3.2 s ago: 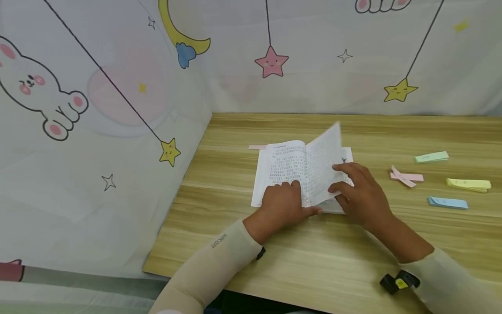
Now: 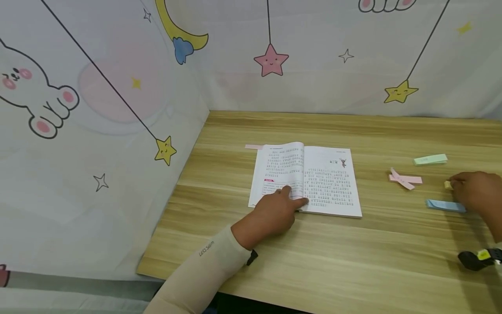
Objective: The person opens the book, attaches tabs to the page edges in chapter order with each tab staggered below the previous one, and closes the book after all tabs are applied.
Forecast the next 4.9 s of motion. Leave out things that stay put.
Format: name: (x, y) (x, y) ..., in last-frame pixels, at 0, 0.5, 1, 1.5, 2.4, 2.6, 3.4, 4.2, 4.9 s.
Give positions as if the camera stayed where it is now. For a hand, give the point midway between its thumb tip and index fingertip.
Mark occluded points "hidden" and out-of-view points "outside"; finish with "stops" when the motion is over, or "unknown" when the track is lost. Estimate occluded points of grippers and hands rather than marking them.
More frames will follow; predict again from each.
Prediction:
yellow sticky tab: (450, 184) (451, 184) (450, 184) (451, 184) (358, 154) (358, 153) (356, 153) (360, 157) (360, 157)
right hand: (446, 179) (448, 180) (448, 183) (447, 185) (345, 154) (344, 153) (342, 153) (352, 157) (345, 207)

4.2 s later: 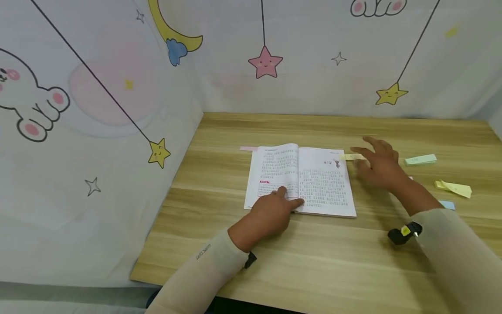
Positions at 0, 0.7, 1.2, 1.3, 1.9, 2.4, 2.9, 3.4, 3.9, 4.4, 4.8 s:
yellow sticky tab: (352, 157) (352, 157) (355, 144) (353, 138) (257, 149) stops
left hand: (290, 206) (295, 202) (297, 195) (297, 183) (295, 200) (294, 178) (299, 204) (292, 179) (297, 204) (287, 170) (295, 201)
right hand: (346, 157) (340, 207) (334, 191) (334, 190) (341, 205) (336, 192) (336, 199) (333, 193) (335, 196) stops

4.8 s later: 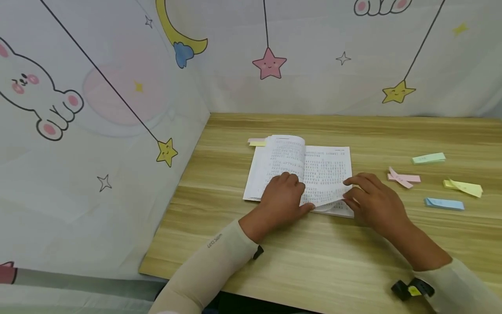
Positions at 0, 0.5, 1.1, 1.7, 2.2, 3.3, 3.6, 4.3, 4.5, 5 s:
left hand: (298, 200) (289, 171) (295, 191) (295, 198) (299, 205) (299, 199) (297, 182) (290, 171) (295, 182) (298, 200)
right hand: (338, 197) (333, 197) (335, 199) (335, 209) (335, 203) (336, 195) (338, 198) (333, 209) (334, 209) (335, 197)

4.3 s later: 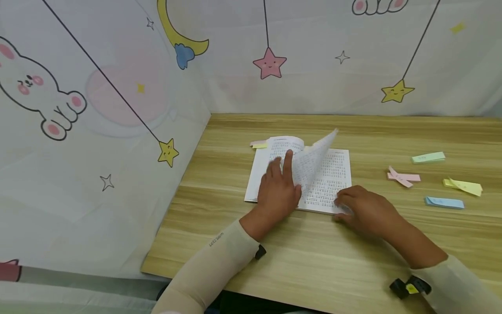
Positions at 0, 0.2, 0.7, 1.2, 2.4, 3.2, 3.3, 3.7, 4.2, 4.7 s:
blue sticky tab: (445, 202) (445, 202) (445, 202) (445, 202) (445, 202) (445, 202) (445, 202) (445, 202) (445, 202) (431, 199)
left hand: (290, 170) (295, 181) (298, 199) (295, 178) (292, 197) (301, 208) stops
right hand: (332, 207) (334, 208) (334, 196) (343, 199) (331, 208) (335, 205) (339, 202) (387, 174) (431, 182) (426, 199)

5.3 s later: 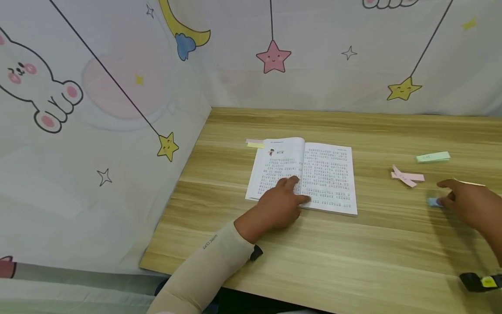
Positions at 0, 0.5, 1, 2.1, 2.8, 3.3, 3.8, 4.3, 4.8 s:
blue sticky tab: (436, 201) (432, 200) (433, 200) (396, 163) (357, 156) (357, 157) (356, 157) (356, 158) (361, 159)
right hand: (432, 194) (433, 200) (433, 199) (389, 164) (343, 157) (343, 157) (343, 158) (343, 160) (343, 179)

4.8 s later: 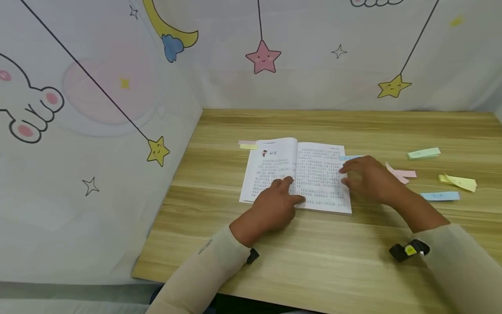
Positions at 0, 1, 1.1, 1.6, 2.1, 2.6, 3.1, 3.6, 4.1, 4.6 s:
blue sticky tab: (352, 158) (352, 158) (355, 154) (293, 117) (253, 149) stops
left hand: (292, 203) (296, 202) (295, 200) (284, 164) (295, 198) (288, 176) (293, 195) (291, 172) (298, 197) (292, 187)
right hand: (336, 178) (336, 196) (334, 191) (334, 200) (339, 202) (335, 195) (341, 202) (339, 195) (340, 201) (335, 193)

